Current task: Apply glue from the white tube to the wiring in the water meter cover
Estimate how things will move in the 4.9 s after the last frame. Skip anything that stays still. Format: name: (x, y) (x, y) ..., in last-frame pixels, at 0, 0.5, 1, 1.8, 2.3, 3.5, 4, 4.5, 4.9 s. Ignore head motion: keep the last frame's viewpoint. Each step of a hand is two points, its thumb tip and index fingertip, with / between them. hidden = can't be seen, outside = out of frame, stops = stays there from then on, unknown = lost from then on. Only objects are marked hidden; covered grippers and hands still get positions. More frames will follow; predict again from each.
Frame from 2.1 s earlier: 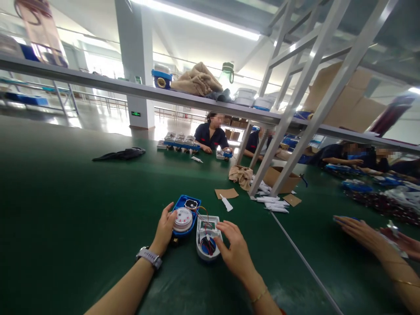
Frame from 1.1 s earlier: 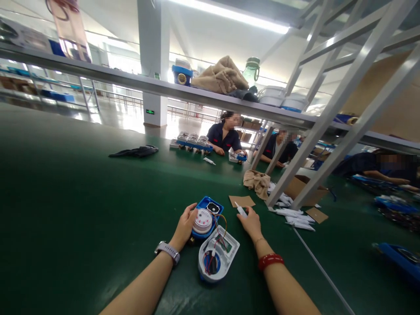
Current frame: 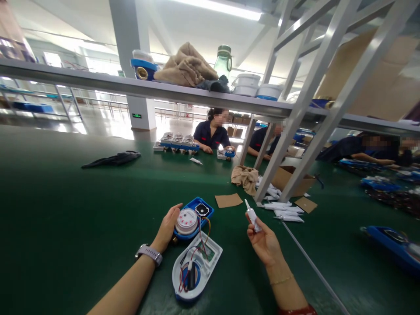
blue water meter body with white dial: (192, 219) (193, 219) (193, 219) (193, 219) (193, 219) (193, 219) (197, 221) (204, 225) (207, 228)
white meter cover with wiring: (196, 267) (195, 266) (198, 264) (199, 264) (198, 263) (200, 265) (201, 270) (201, 276) (205, 277)
white glue tube: (253, 217) (261, 217) (265, 218) (265, 217) (266, 217) (268, 216) stops
left hand: (179, 207)/(183, 204) (157, 228)/(158, 224) (188, 259)/(188, 248) (189, 258)/(187, 249) (189, 259)/(187, 249) (190, 260)/(188, 248) (188, 263)/(188, 251) (187, 264)/(189, 254) (198, 293)/(189, 248)
right hand: (254, 220)/(253, 213) (266, 217)/(261, 215) (276, 218)/(267, 214) (277, 217)/(267, 212) (278, 217)/(268, 212) (281, 217)/(271, 212) unknown

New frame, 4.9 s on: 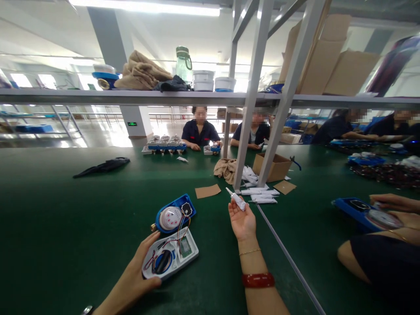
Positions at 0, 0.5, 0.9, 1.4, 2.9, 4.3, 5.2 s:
blue water meter body with white dial: (175, 214) (177, 211) (186, 201) stops
white meter cover with wiring: (170, 255) (176, 244) (184, 230) (185, 226) (184, 224) (183, 224) (187, 226)
white glue tube: (237, 199) (237, 200) (237, 200) (237, 201) (236, 200) (228, 201) (206, 209)
left hand: (160, 266)/(158, 233) (166, 260)/(168, 234) (175, 243)/(177, 222) (168, 226)/(168, 210) (158, 219)/(161, 223) (163, 221)/(166, 222) (179, 222)/(179, 221)

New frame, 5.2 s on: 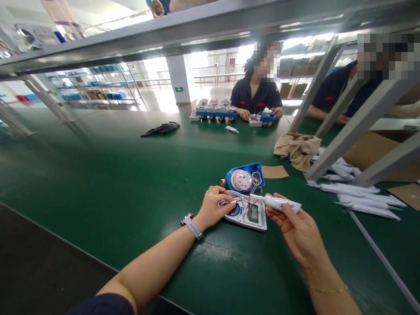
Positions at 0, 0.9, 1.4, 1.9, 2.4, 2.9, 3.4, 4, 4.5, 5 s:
white glue tube: (280, 203) (263, 209) (260, 210) (260, 209) (261, 209) (263, 209) (262, 209) (261, 209) (262, 209) (265, 209)
right hand: (282, 202)/(275, 195) (263, 210)/(258, 202) (260, 210)/(256, 202) (261, 210)/(256, 202) (261, 210)/(256, 203) (261, 210)/(257, 202) (261, 210)/(257, 203) (261, 210)/(257, 203) (262, 209)/(257, 203) (266, 208)/(260, 202)

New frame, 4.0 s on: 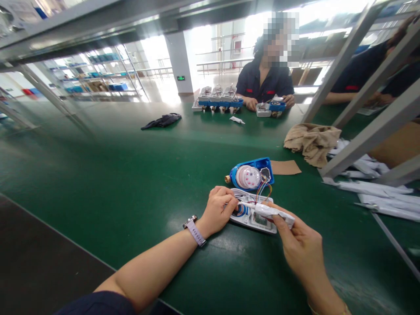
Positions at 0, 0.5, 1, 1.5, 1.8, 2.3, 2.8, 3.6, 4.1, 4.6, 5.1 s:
left hand: (236, 198)/(237, 211) (238, 200)/(237, 209) (243, 207)/(240, 207) (243, 207)/(237, 208) (240, 207)/(238, 210) (236, 207)/(237, 209) (231, 206)/(232, 209) (232, 206)/(233, 208) (230, 204)/(230, 206) stops
right hand: (273, 214)/(267, 204) (273, 213)/(267, 204) (279, 212)/(271, 204) (278, 213)/(272, 205) (279, 213)/(271, 204) (282, 213)/(273, 206) (276, 214)/(269, 208) (277, 214)/(271, 214) (275, 214)/(270, 217) (276, 215)/(274, 220) (274, 215)/(272, 221)

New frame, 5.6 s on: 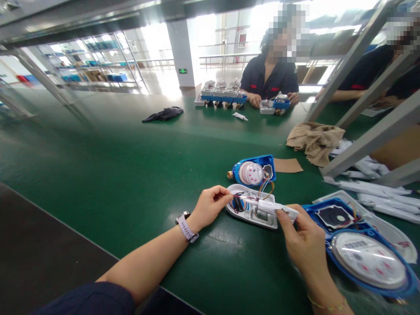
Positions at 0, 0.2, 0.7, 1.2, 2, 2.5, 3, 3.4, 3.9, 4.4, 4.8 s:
white glue tube: (274, 208) (276, 208) (278, 209) (271, 215) (267, 213) (266, 210) (275, 207) (275, 206) (267, 211) (267, 209) (272, 207)
right hand: (278, 210)/(275, 216) (280, 210)/(277, 216) (281, 211)/(279, 217) (273, 217)/(271, 213) (270, 218)/(268, 214) (269, 214)/(268, 214) (277, 209)/(277, 214) (279, 209)/(278, 215) (270, 215)/(268, 214) (270, 214)/(270, 214) (274, 212)/(273, 215)

